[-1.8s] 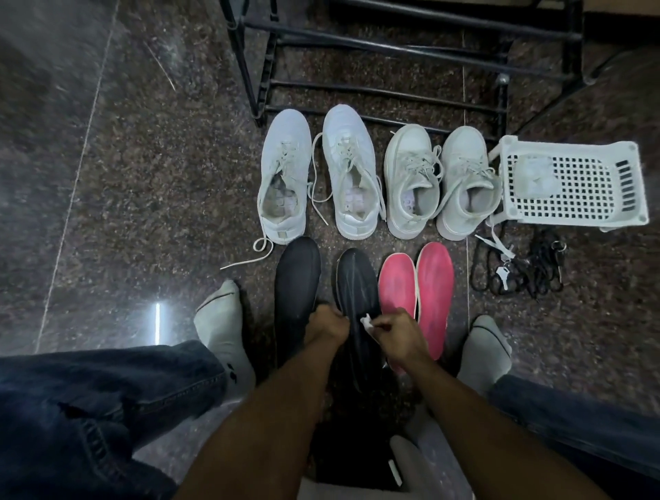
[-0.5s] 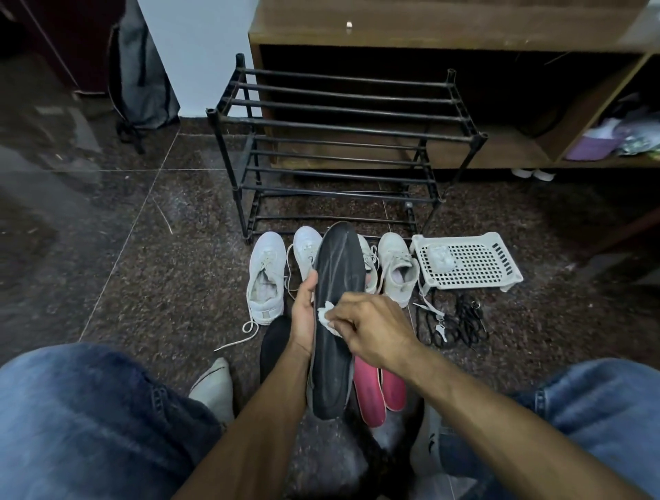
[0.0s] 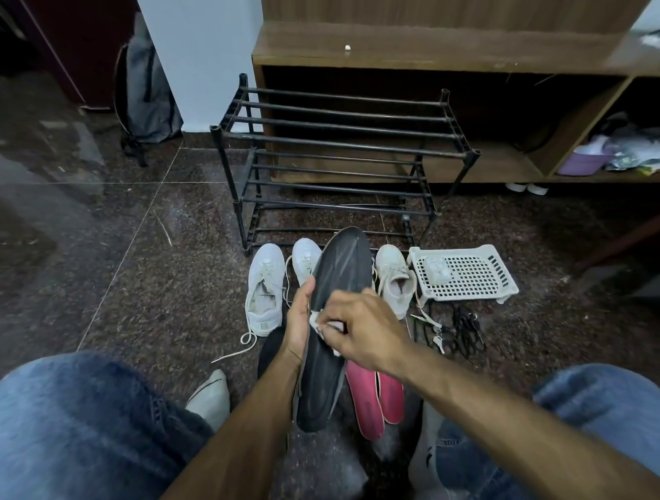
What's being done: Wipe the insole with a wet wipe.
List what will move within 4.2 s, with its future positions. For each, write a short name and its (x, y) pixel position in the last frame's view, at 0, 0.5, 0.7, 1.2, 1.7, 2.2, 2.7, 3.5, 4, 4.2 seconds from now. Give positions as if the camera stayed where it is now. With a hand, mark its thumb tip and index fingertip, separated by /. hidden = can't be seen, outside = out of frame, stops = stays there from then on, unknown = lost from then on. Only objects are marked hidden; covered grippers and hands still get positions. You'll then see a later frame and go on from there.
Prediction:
black insole: (332, 328) (341, 334) (342, 339) (342, 337) (329, 336) (333, 353) (335, 352) (335, 343) (330, 338) (339, 340)
white wet wipe: (319, 323) (334, 298) (360, 263) (350, 266) (350, 284) (347, 259) (322, 297) (341, 293) (332, 331) (343, 280)
left hand: (319, 280)/(348, 292) (326, 282)/(370, 301) (330, 283)/(377, 304) (330, 284)/(376, 302) (336, 279)/(365, 286) (335, 273)/(371, 284) (325, 270)/(361, 289) (322, 268)/(364, 274) (314, 264)/(346, 265) (316, 265)/(351, 264)
right hand: (323, 328)/(321, 330) (339, 297)/(339, 302) (365, 261)/(361, 265) (354, 265)/(351, 269) (356, 288)/(350, 287) (349, 262)/(347, 261) (328, 305)/(326, 305) (344, 295)/(344, 299) (339, 332)/(335, 335) (350, 279)/(349, 283)

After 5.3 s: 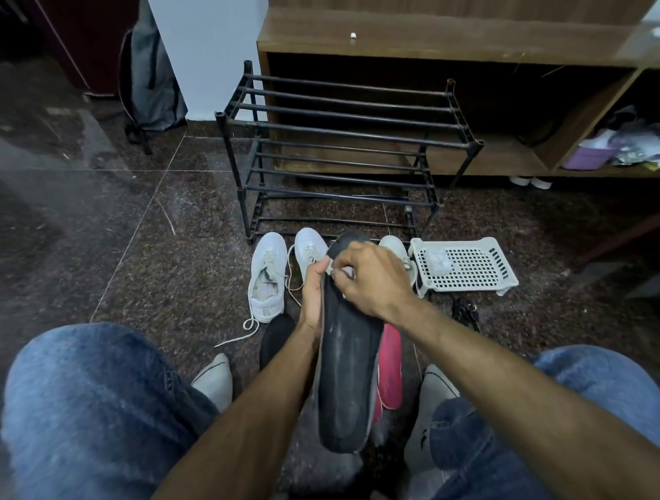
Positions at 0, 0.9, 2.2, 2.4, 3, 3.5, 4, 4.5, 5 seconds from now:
black insole: (350, 338) (335, 331) (340, 338) (334, 339) (338, 339) (341, 314) (335, 287) stops
white wet wipe: (331, 267) (338, 274) (352, 244) (339, 285) (347, 247) (347, 272) (352, 276) (348, 285) (330, 306)
left hand: (330, 262)/(357, 270) (323, 249)/(354, 250) (329, 262)/(367, 265) (318, 262)/(346, 258) (326, 262)/(363, 267) (318, 246)/(352, 244) (322, 245)/(353, 254) (325, 265)/(350, 268) (321, 267)/(351, 261)
right hand: (334, 263)/(331, 266) (338, 286)/(338, 275) (355, 241)/(352, 242) (342, 285)/(339, 291) (348, 245)/(346, 249) (350, 269)/(346, 272) (354, 275)/(349, 276) (352, 283)/(346, 284) (335, 305)/(326, 306)

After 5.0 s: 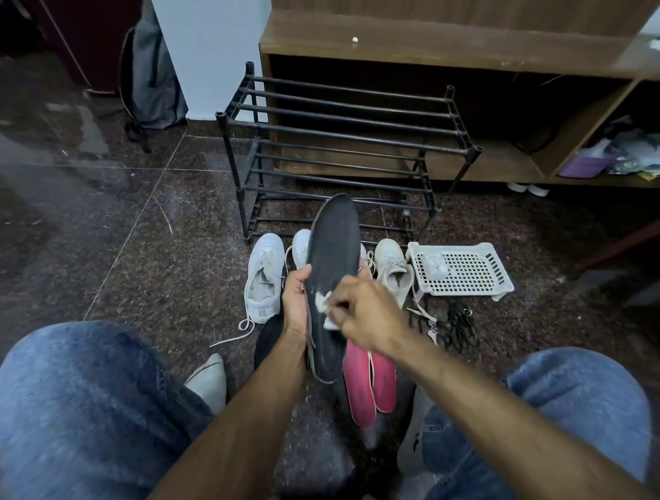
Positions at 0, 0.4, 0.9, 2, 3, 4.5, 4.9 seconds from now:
black insole: (331, 287) (329, 287) (330, 293) (341, 296) (345, 303) (326, 286) (328, 287)
white wet wipe: (326, 308) (319, 314) (316, 313) (332, 266) (336, 258) (323, 330) (325, 333)
left hand: (318, 269)/(348, 263) (317, 254)/(345, 258) (316, 263)/(347, 266) (338, 268)/(358, 270) (338, 268)/(367, 275) (310, 259)/(344, 261) (312, 257)/(345, 260)
right hand: (331, 307)/(322, 308) (323, 314)/(315, 314) (321, 313)/(312, 315) (337, 264)/(335, 272) (338, 251)/(331, 247) (325, 327)/(319, 333) (328, 327)/(323, 335)

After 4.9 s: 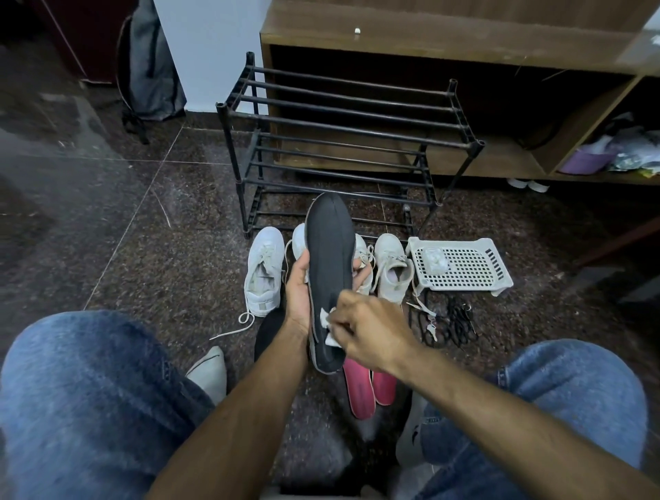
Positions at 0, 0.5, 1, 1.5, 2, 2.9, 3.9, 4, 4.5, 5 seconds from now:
black insole: (330, 280) (338, 266) (339, 257) (347, 259) (343, 245) (345, 259) (336, 254) (337, 256) (337, 255) (356, 269)
white wet wipe: (328, 326) (343, 282) (321, 304) (328, 312) (337, 295) (345, 289) (348, 281) (349, 280) (338, 283) (352, 276)
left hand: (315, 250)/(347, 253) (316, 241)/(353, 257) (324, 259)/(351, 262) (330, 269)/(356, 270) (324, 262)/(350, 264) (343, 275)/(360, 277) (331, 264)/(357, 266) (333, 264)/(357, 268) (325, 262)/(356, 266) (339, 272)/(371, 281)
right hand: (330, 320)/(325, 327) (349, 281)/(343, 278) (327, 304)/(316, 301) (331, 305)/(321, 305) (343, 291)/(340, 292) (351, 285)/(347, 283) (354, 277)/(347, 267) (352, 291)/(346, 273) (343, 292)/(347, 290) (355, 275)/(352, 267)

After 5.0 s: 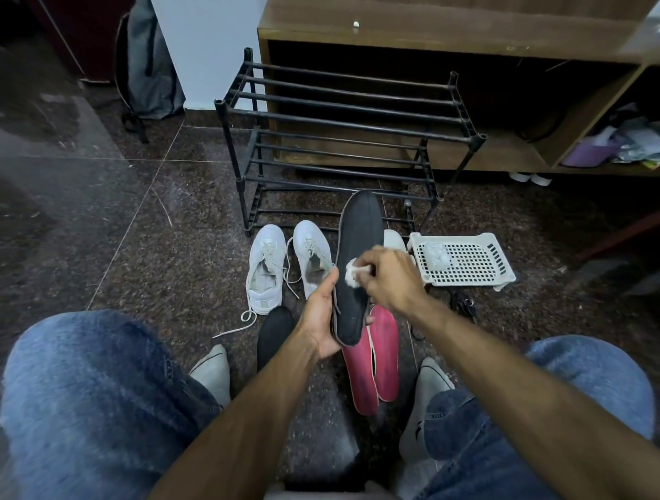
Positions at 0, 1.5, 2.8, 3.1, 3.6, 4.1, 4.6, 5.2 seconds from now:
black insole: (357, 266) (343, 255) (328, 259) (342, 268) (340, 262) (342, 263) (338, 294) (330, 284)
white wet wipe: (354, 273) (335, 303) (328, 320) (335, 271) (345, 267) (339, 283) (349, 281) (326, 330)
left hand: (340, 269)/(373, 278) (332, 260)/(359, 266) (309, 256)/(357, 264) (327, 263)/(363, 269) (328, 257)/(358, 267) (328, 261)/(363, 271) (340, 284)/(355, 281) (316, 262)/(350, 268)
right hand: (357, 272)/(353, 264) (336, 306)/(330, 302) (331, 319)/(329, 320) (341, 268)/(339, 271) (350, 265)/(348, 268) (347, 283)/(345, 288) (355, 280)/(351, 282) (334, 335)/(335, 337)

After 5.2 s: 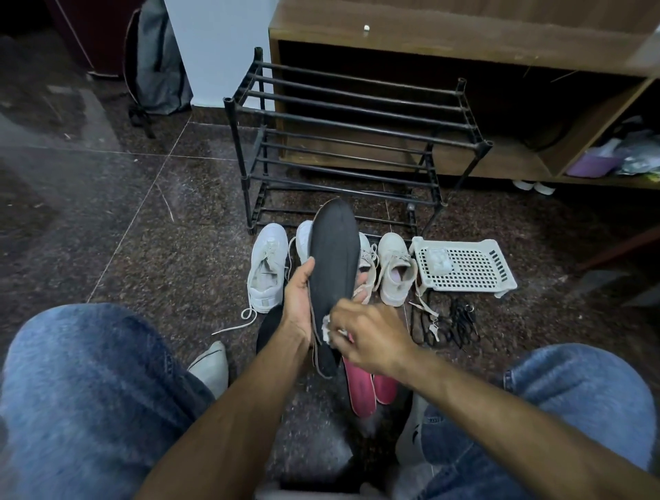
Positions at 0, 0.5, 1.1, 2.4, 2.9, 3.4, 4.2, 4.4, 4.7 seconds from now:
black insole: (333, 285) (336, 300) (341, 308) (322, 280) (331, 268) (316, 253) (335, 262) (321, 263) (327, 310)
white wet wipe: (328, 330) (348, 268) (335, 290) (324, 330) (326, 289) (316, 318) (322, 283) (319, 328) (356, 348)
left hand: (320, 262)/(354, 269) (332, 263)/(363, 270) (336, 266)/(367, 285) (304, 247)/(346, 246) (321, 255)/(356, 268) (302, 248)/(342, 251) (321, 260)/(353, 264) (306, 263)/(341, 267) (324, 318)/(328, 310)
right hand: (335, 336)/(336, 337) (355, 269)/(350, 271) (338, 287)/(336, 289) (327, 329)/(329, 332) (332, 293)/(325, 292) (328, 321)/(327, 322) (332, 286)/(325, 288) (325, 326)/(318, 328) (358, 345)/(353, 347)

